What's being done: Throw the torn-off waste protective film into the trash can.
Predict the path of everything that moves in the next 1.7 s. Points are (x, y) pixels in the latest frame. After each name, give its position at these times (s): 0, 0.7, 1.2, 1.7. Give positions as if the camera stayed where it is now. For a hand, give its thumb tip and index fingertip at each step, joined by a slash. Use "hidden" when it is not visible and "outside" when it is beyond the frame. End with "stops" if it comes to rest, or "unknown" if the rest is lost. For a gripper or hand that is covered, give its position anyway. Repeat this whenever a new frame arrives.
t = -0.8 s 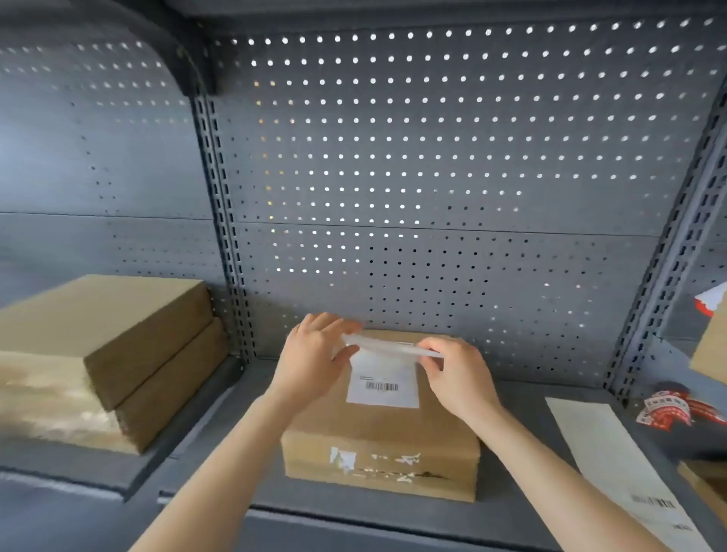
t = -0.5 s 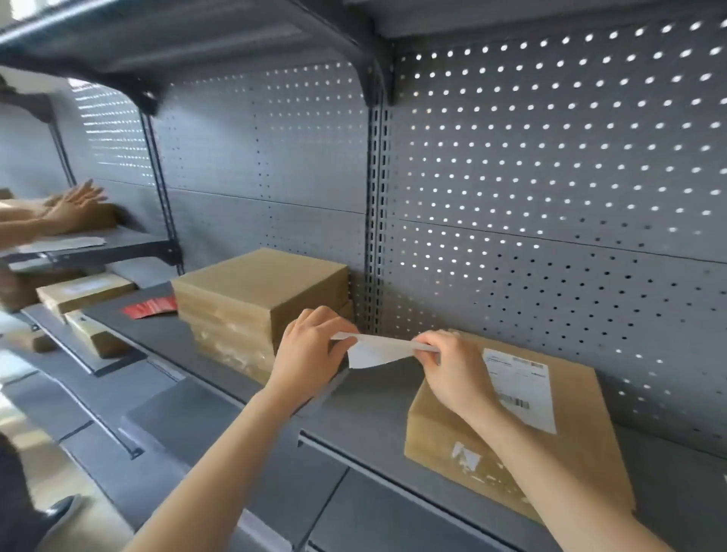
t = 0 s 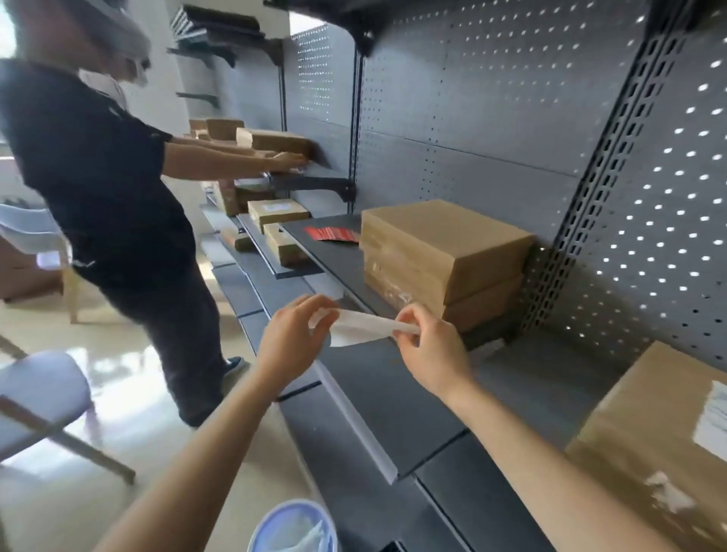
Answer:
white translucent protective film: (362, 327) (304, 495) (305, 534) outside
left hand: (334, 314)/(337, 308) (280, 492)/(286, 488) (268, 535)/(276, 531) (268, 531)/(276, 529)
right hand: (395, 330)/(397, 326) (333, 485)/(329, 483) (322, 525)/(322, 520) (303, 529)/(312, 523)

